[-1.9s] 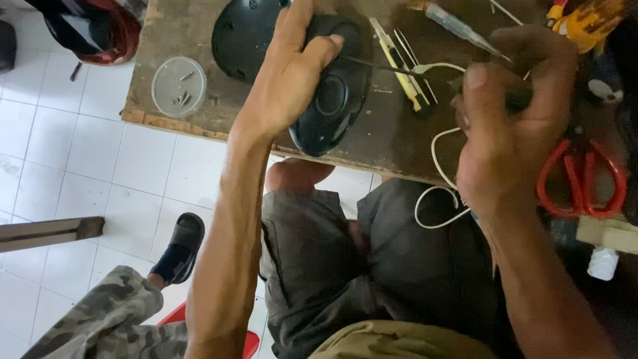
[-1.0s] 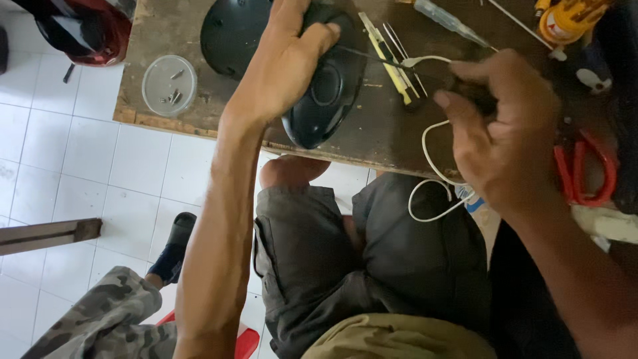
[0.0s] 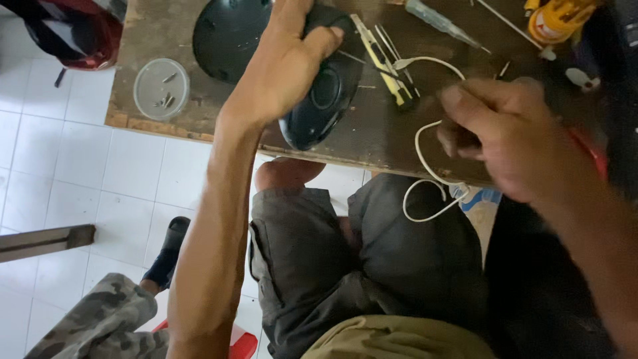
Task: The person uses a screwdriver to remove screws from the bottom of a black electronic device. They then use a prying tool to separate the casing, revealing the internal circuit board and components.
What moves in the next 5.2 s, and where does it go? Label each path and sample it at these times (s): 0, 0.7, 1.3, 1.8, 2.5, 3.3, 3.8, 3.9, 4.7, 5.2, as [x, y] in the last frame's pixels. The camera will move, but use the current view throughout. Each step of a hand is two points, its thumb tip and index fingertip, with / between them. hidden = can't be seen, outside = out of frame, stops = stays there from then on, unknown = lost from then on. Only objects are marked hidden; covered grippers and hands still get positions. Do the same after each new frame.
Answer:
black round electronic device: [319, 79] [310, 76] [305, 75] [305, 76] [307, 79] [308, 81] [308, 82] [310, 82] [311, 78] [307, 78]
green-handled screwdriver: [424, 90] [419, 80] [414, 63] [411, 63] [407, 72] [406, 84] [396, 95] [397, 91] [411, 97] [416, 72]
left hand: [334, 33]/outside [314, 24]/[316, 5] [304, 21]/[308, 15] [302, 30]/[307, 21] [310, 30]/[313, 18] [313, 33]/outside [317, 39]/outside [318, 34]/[318, 22] [320, 31]/[323, 23] [302, 22]/[302, 36]
right hand: [443, 95]/[430, 120] [460, 64]/[428, 77] [426, 62]/[451, 37] [414, 71]/[423, 61] [455, 92]/[423, 79] [419, 99]/[418, 81] [425, 99]/[404, 85] [413, 105]/[403, 81] [417, 120]/[425, 79] [457, 60]/[462, 47]

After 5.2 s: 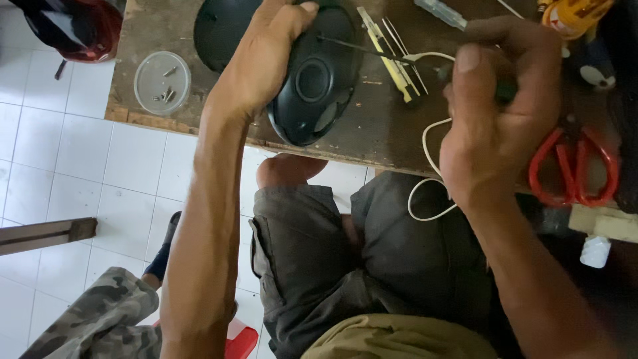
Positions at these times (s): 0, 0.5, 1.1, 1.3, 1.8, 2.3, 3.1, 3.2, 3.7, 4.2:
black round electronic device: [312, 72] [313, 74] [318, 73] [319, 67] [321, 65] [324, 65] [332, 64] [329, 67] [331, 61] [332, 57]
green-handled screwdriver: [429, 67] [428, 62] [436, 76] [427, 81] [435, 80] [434, 85] [429, 95] [421, 92] [393, 124] [390, 122]
left hand: [308, 12]/[307, 27] [309, 15]/[296, 25] [301, 36]/outside [299, 30]/[290, 30] [297, 32]/[301, 44] [304, 35]/[309, 20] [311, 28]/[319, 12] [309, 29]/[304, 48] [316, 59]/[312, 37] [313, 46]/[310, 28]
right hand: [474, 54]/[479, 41] [481, 46]/[477, 35] [463, 84]/[476, 69] [454, 96]/[461, 81] [469, 86]/[497, 60] [493, 80]/[493, 68] [453, 107]/[442, 109] [443, 114]/[443, 102] [399, 162]/[407, 133] [416, 157]/[420, 121]

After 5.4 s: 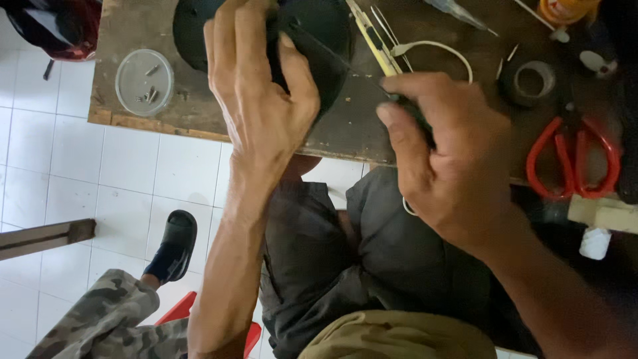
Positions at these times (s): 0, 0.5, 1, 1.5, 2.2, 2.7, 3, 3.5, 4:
black round electronic device: [307, 50] [311, 51] [317, 45] [303, 63] [298, 52] [316, 56] [325, 52] [333, 51] [333, 52]
green-handled screwdriver: [374, 85] [383, 97] [382, 125] [418, 100] [404, 152] [398, 139] [410, 132] [418, 132] [417, 130]
left hand: [283, 40]/[276, 10] [293, 40]/[275, 31] [314, 42]/[290, 44] [285, 74]/[268, 17] [252, 18]/outside [289, 19]/outside [295, 14]/outside [308, 18]/outside [306, 16]/outside
right hand: [389, 111]/[387, 88] [394, 132]/[400, 99] [395, 161]/[391, 131] [427, 125]/[426, 100] [438, 168]/[449, 152] [427, 154]/[429, 143] [462, 126]/[441, 116] [492, 116]/[455, 116] [459, 123]/[455, 111]

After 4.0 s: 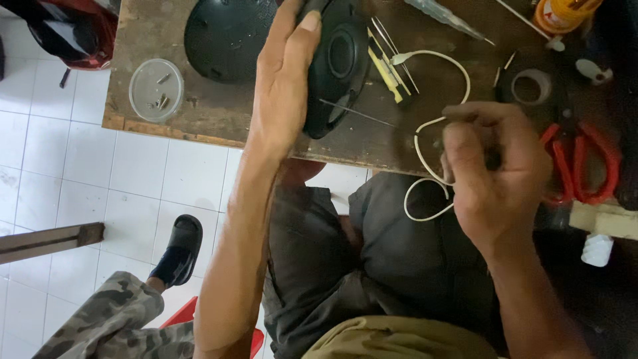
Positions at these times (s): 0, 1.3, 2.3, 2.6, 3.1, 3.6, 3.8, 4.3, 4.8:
black round electronic device: [333, 60] [329, 55] [311, 66] [302, 66] [300, 74] [298, 78] [300, 75] [296, 70] [291, 73]
green-handled screwdriver: [415, 134] [367, 101] [422, 60] [466, 76] [405, 111] [385, 128] [377, 110] [390, 116] [385, 110]
left hand: [308, 26]/outside [300, 23]/outside [267, 40]/outside [257, 24]/[282, 15] [257, 49]/[269, 22] [250, 62]/[251, 21] [249, 62]/[251, 23] [259, 35]/[276, 14] [262, 52]/[262, 25]
right hand: [455, 127]/[451, 116] [360, 94]/[348, 64] [418, 68]/[422, 57] [509, 91]/[528, 66] [436, 131]/[436, 124] [410, 157]/[418, 141] [398, 136]/[404, 117] [433, 114]/[415, 111] [413, 118]/[421, 107]

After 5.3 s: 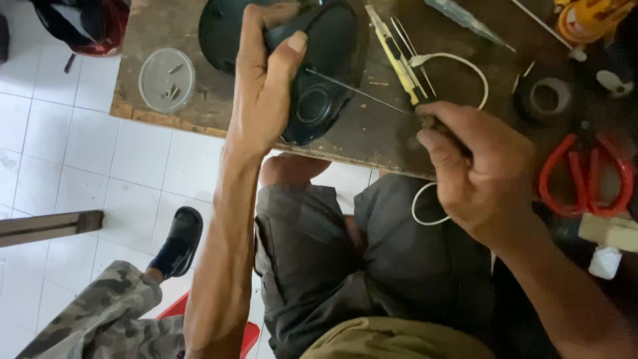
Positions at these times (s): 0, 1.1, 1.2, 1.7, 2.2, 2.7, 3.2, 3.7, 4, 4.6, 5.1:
black round electronic device: [317, 68] [325, 67] [328, 68] [324, 70] [329, 70] [335, 69] [333, 70] [319, 67] [321, 67] [316, 69] [316, 73]
green-handled screwdriver: [404, 113] [402, 127] [399, 125] [391, 121] [394, 121] [387, 108] [384, 117] [393, 123] [386, 111] [381, 116] [387, 127]
left hand: [293, 39]/[297, 21] [303, 43]/[306, 18] [310, 46]/[315, 19] [306, 43]/[309, 23] [322, 46]/[315, 33] [325, 41]/[320, 21] [323, 47]/[324, 25] [298, 39]/[305, 14] [302, 39]/[308, 8] [291, 40]/outside [292, 47]/[304, 18]
right hand: [429, 131]/[423, 113] [418, 139]/[395, 130] [413, 136]/[387, 122] [398, 131]/[375, 109] [397, 133]/[378, 103] [410, 123]/[376, 91] [385, 128]/[363, 100] [395, 145]/[374, 80] [391, 118]/[373, 107] [381, 130]/[356, 103] [404, 138]/[380, 118]

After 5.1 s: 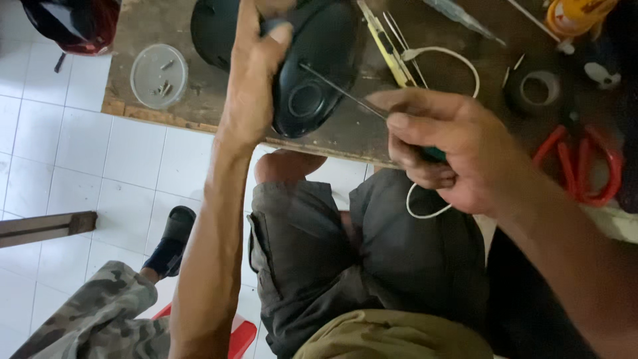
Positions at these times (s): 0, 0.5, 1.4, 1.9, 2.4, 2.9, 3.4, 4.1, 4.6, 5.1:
black round electronic device: [309, 62] [311, 56] [323, 57] [325, 58] [318, 56] [297, 71] [300, 41] [304, 54] [310, 55] [310, 51]
green-handled screwdriver: [381, 116] [428, 114] [407, 108] [416, 103] [523, 54] [371, 98] [379, 52] [367, 98] [379, 103] [381, 87]
left hand: [283, 34]/[295, 5] [278, 8]/outside [308, 10]/outside [315, 13]/outside [300, 8]/outside [252, 32]/[258, 23] [263, 27]/outside [271, 31]/[268, 16] [289, 44]/[273, 28] [292, 23]/outside
right hand: [398, 126]/[374, 107] [446, 133]/[433, 119] [449, 121]/[419, 114] [460, 121]/[424, 105] [565, 88]/[531, 32] [358, 71]/[358, 69] [354, 35]/[360, 38] [380, 113]/[365, 96] [391, 114]/[375, 95] [378, 101]/[364, 76]

